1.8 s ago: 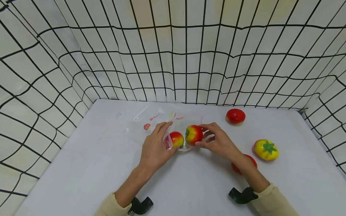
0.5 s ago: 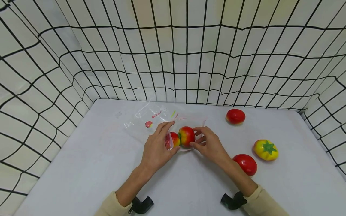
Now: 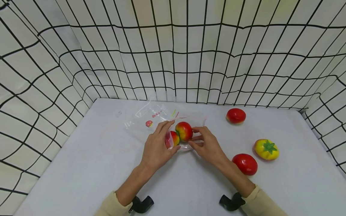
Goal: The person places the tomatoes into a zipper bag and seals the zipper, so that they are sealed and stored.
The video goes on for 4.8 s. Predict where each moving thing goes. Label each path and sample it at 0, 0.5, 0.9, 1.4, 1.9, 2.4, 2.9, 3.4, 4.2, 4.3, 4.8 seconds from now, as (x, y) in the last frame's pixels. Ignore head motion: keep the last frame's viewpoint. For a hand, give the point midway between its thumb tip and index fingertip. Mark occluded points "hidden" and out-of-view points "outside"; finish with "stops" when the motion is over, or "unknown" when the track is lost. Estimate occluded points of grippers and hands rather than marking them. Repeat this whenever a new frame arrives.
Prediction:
right hand: (183, 137) (180, 136) (179, 137) (182, 136) (187, 134) (193, 134) (199, 135) (203, 136) (212, 140) (213, 140) (217, 143)

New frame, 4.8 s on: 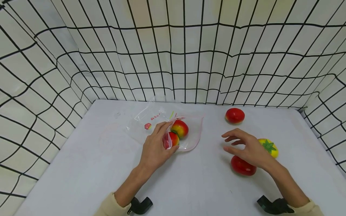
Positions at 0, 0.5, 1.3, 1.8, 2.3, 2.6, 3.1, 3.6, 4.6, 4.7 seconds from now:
red and yellow tomato: (243, 166) (243, 166) (243, 166) (243, 166) (243, 166) (244, 163) (244, 163) (242, 160) (233, 148) (232, 148)
right hand: (216, 143) (220, 145) (225, 149) (229, 152) (231, 158) (234, 161) (234, 163) (232, 159) (226, 148) (225, 146)

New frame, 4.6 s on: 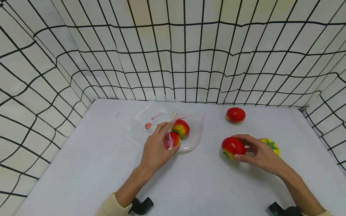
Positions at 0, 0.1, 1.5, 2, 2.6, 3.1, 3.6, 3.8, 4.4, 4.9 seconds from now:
red and yellow tomato: (234, 148) (232, 148) (218, 142) (214, 139) (209, 135) (206, 134) (204, 133) (203, 133) (198, 133) (196, 133)
right hand: (226, 147) (225, 146) (213, 142) (210, 139) (205, 134) (201, 133) (199, 132) (197, 132) (194, 133) (193, 133)

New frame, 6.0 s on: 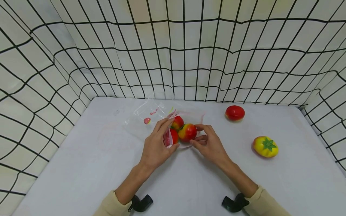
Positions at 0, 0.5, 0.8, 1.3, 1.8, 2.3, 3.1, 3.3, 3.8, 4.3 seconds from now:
red and yellow tomato: (176, 123) (172, 120) (170, 120) (170, 120) (165, 118) (160, 114) stops
red and yellow tomato: (188, 133) (185, 129) (184, 128) (184, 131) (181, 125) (176, 122) (179, 124) stops
right hand: (185, 134) (182, 134) (181, 133) (182, 133) (178, 133) (174, 133) (184, 133) (188, 133) (200, 130) (210, 128)

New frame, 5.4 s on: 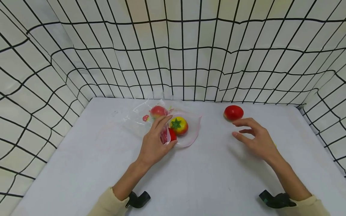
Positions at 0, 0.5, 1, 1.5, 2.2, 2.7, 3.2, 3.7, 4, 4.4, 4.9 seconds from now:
yellow tomato with green stem: (264, 147) (264, 147) (264, 147) (264, 147) (264, 147) (264, 146) (260, 146) (253, 141) (248, 140) (241, 138) (232, 137)
right hand: (226, 128) (234, 128) (240, 130) (245, 133) (252, 139) (255, 143) (252, 143) (247, 140) (242, 138) (235, 137) (227, 137)

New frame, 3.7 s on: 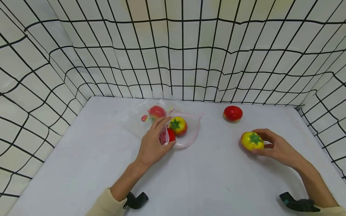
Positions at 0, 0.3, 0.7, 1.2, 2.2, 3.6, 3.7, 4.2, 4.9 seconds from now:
yellow tomato with green stem: (252, 142) (247, 140) (240, 139) (232, 138) (219, 137) (205, 135) (204, 135) (198, 135) (194, 133)
right hand: (246, 141) (241, 139) (234, 138) (226, 137) (215, 139) (203, 138) (202, 138) (196, 137) (193, 134)

